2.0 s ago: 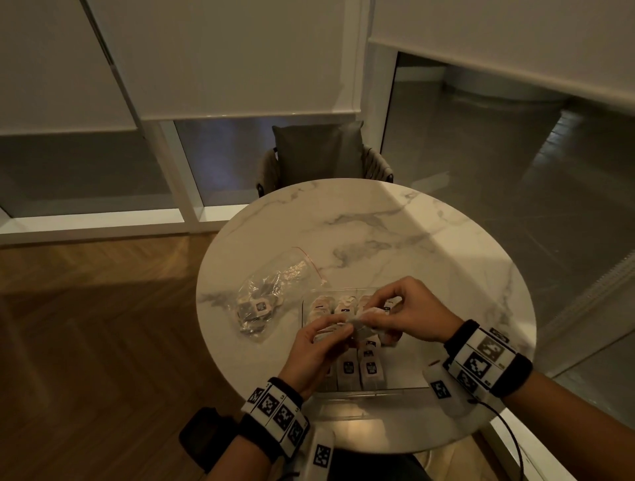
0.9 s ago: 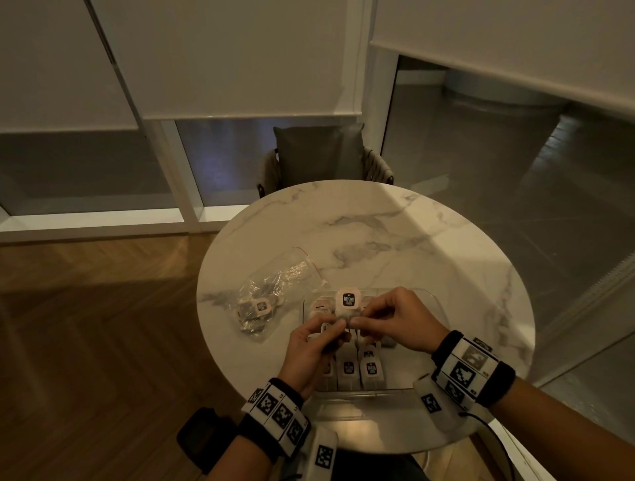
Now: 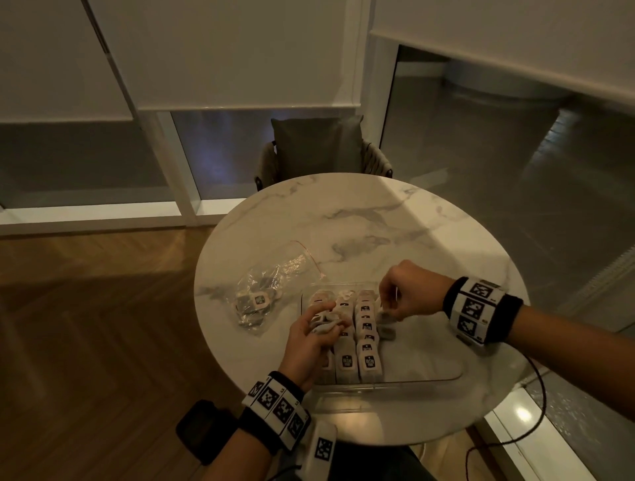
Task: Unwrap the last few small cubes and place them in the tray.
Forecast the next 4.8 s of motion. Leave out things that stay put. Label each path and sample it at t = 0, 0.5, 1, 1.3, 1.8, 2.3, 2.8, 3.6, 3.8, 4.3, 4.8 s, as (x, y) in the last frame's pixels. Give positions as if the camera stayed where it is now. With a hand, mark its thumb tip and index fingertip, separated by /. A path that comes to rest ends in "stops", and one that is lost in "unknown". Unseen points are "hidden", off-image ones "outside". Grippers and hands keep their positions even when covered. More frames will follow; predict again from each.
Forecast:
small white packet with dark label: (325, 320) (322, 318) (329, 317) (339, 319) (352, 325) (358, 333) (372, 292) (354, 317) (353, 316) (368, 313) (358, 304)
small white packet with dark label: hidden hidden hidden hidden hidden hidden (342, 312) (333, 311) (334, 311) (337, 310) (331, 324)
left hand: (337, 333)/(337, 305) (329, 319)/(333, 304) (333, 315)/(337, 303) (342, 317)/(346, 309) (342, 326)/(350, 313) (352, 334)/(348, 304) (339, 325)/(354, 314) (343, 319)/(344, 318) (344, 320)/(345, 319) (349, 319)/(351, 307) (344, 320)/(347, 316)
right hand: (387, 317)/(390, 311) (387, 318)/(389, 314) (377, 304)/(382, 300) (351, 324)/(351, 321) (367, 328)/(359, 316) (352, 321)/(349, 317) (376, 288)/(374, 287) (360, 312)/(361, 310) (356, 317)/(359, 316) (371, 307)/(373, 310) (354, 330)/(352, 323)

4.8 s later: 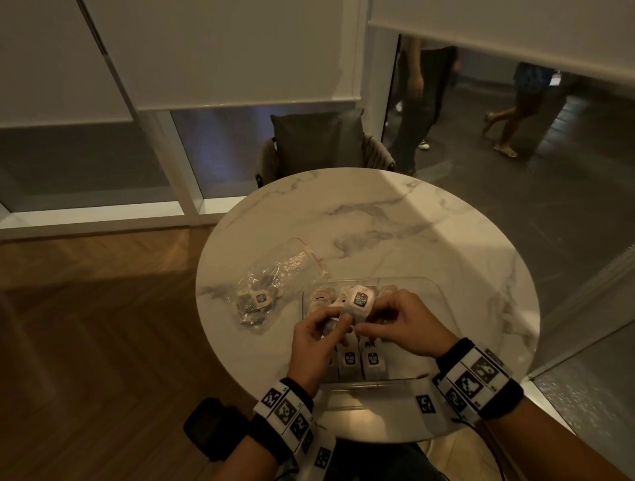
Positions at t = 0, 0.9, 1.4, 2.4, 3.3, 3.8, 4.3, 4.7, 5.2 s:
small white packet with dark label: (359, 301) (354, 310) (417, 339) (388, 329) (397, 342) stops
small white packet with dark label: (332, 321) (330, 317) (329, 315) (332, 306) (366, 316) (368, 313) (373, 316) (355, 300) (359, 307)
left hand: (346, 318)/(348, 313) (350, 321)/(353, 322) (339, 321)/(334, 295) (342, 322)/(325, 301) (350, 326)/(351, 319) (347, 325)/(349, 323) (348, 320)/(348, 320) (345, 321)/(347, 322) (347, 320)/(353, 326)
right hand: (356, 328)/(354, 320) (365, 308)/(358, 297) (419, 341)/(420, 332) (389, 321)/(389, 309) (365, 307)/(367, 308) (360, 322)/(364, 305) (355, 331)/(357, 314) (359, 321)/(363, 297) (355, 324)/(361, 294)

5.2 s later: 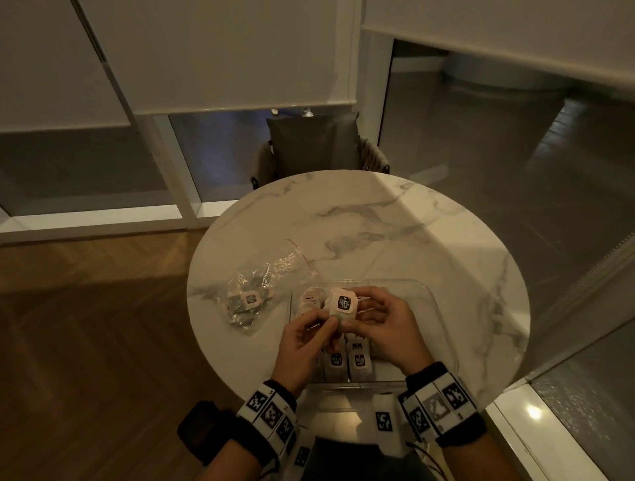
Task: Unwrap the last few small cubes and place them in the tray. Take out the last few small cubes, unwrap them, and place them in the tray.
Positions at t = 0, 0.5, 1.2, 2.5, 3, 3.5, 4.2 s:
clear plastic zip bag: (264, 286) (264, 286) (264, 286) (268, 273) (282, 262) (320, 252) (350, 279)
small white packet with dark label: (342, 305) (397, 343) (389, 358) (380, 337) stops
left hand: (332, 320)/(339, 325) (338, 326)/(339, 316) (337, 329)/(335, 319) (254, 292)/(264, 282) (260, 273)/(264, 263) (294, 262)/(304, 248) (295, 280)/(308, 267)
right hand: (340, 323)/(346, 293) (391, 339)/(394, 333) (390, 342)/(392, 334) (391, 367)/(380, 366) (348, 274)/(336, 262) (320, 259)/(307, 243) (346, 274)/(334, 268)

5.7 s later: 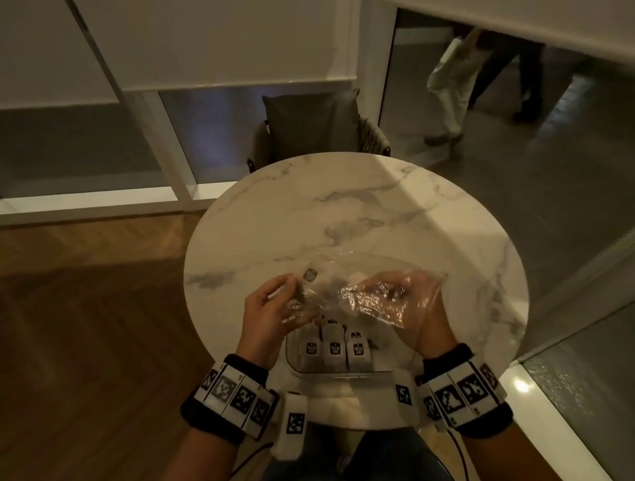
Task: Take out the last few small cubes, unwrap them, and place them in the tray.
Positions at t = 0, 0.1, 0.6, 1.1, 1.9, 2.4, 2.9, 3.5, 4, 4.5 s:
clear plastic zip bag: (362, 293) (359, 293) (297, 277) (276, 283) stops
bunch of small white packets: (342, 290) (337, 290) (390, 261) (368, 272) (323, 303) (327, 291) (330, 289) (334, 293) (308, 315) (329, 330)
small white packet with dark label: hidden hidden hidden hidden (357, 271) (368, 281) (367, 287) (368, 291) (393, 351) (381, 343)
left hand: (296, 277)/(305, 278) (299, 276)/(313, 277) (258, 282)/(262, 276) (252, 268)/(242, 252) (327, 271)/(346, 279) (357, 287)/(352, 286) (354, 288)/(353, 288) (355, 295)/(353, 294) (319, 297)/(330, 295) (329, 341)/(343, 308)
right hand: (361, 286)/(360, 283) (350, 293)/(353, 283) (401, 257)/(407, 246) (381, 269)/(382, 257) (356, 276)/(364, 272) (364, 281)/(363, 274) (363, 289)/(365, 288) (368, 293)/(371, 286) (392, 352)/(390, 346) (364, 314)/(364, 306)

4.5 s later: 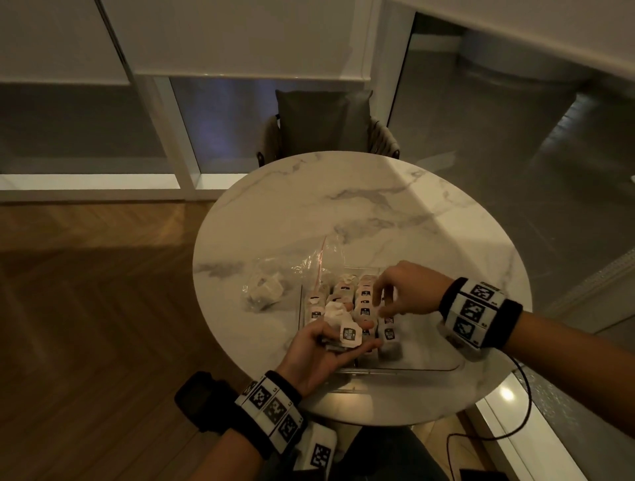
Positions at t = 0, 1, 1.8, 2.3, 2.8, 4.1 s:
bunch of small white packets: (342, 325) (341, 334) (337, 321) (326, 321) (336, 325) (342, 325)
small white packet with dark label: hidden (362, 320) (377, 319) (352, 306) (363, 313) (395, 351)
left hand: (344, 336)/(356, 305) (332, 302)/(356, 310) (362, 328)/(363, 324) (355, 325)/(357, 312) (366, 332)/(368, 328) (350, 338)/(352, 306)
right hand: (376, 312)/(376, 305) (374, 323)/(377, 320) (381, 320)/(379, 300) (366, 326)/(369, 307) (371, 312)/(375, 311) (388, 336)/(385, 327)

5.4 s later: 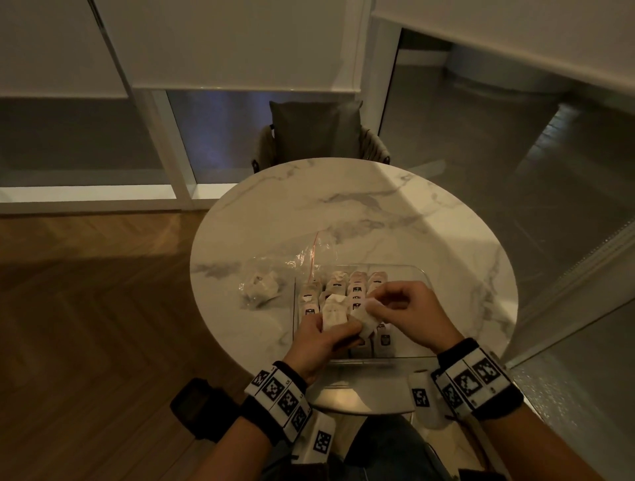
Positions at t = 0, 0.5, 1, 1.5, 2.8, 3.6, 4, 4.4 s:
bunch of small white packets: (335, 312) (331, 308) (330, 308) (338, 319) (328, 307) (331, 311) (322, 310) (335, 308)
small white packet: (365, 316) (409, 279) (399, 285) hidden hidden hidden (398, 285) hidden
small white packet: hidden hidden hidden (344, 313) (353, 304) (358, 312) (413, 286) (399, 286)
left hand: (357, 325)/(359, 313) (342, 334)/(342, 298) (340, 336)/(339, 299) (343, 341)/(355, 305) (347, 312)/(357, 310) (349, 311)/(361, 321) (339, 314)/(350, 300) (340, 316)/(326, 290)
right hand: (367, 307)/(368, 301) (410, 272)/(410, 268) (399, 280)/(401, 275) (352, 300)/(350, 293) (363, 303)/(359, 295) (362, 300)/(364, 295) (412, 280)/(410, 274) (402, 283)/(403, 276)

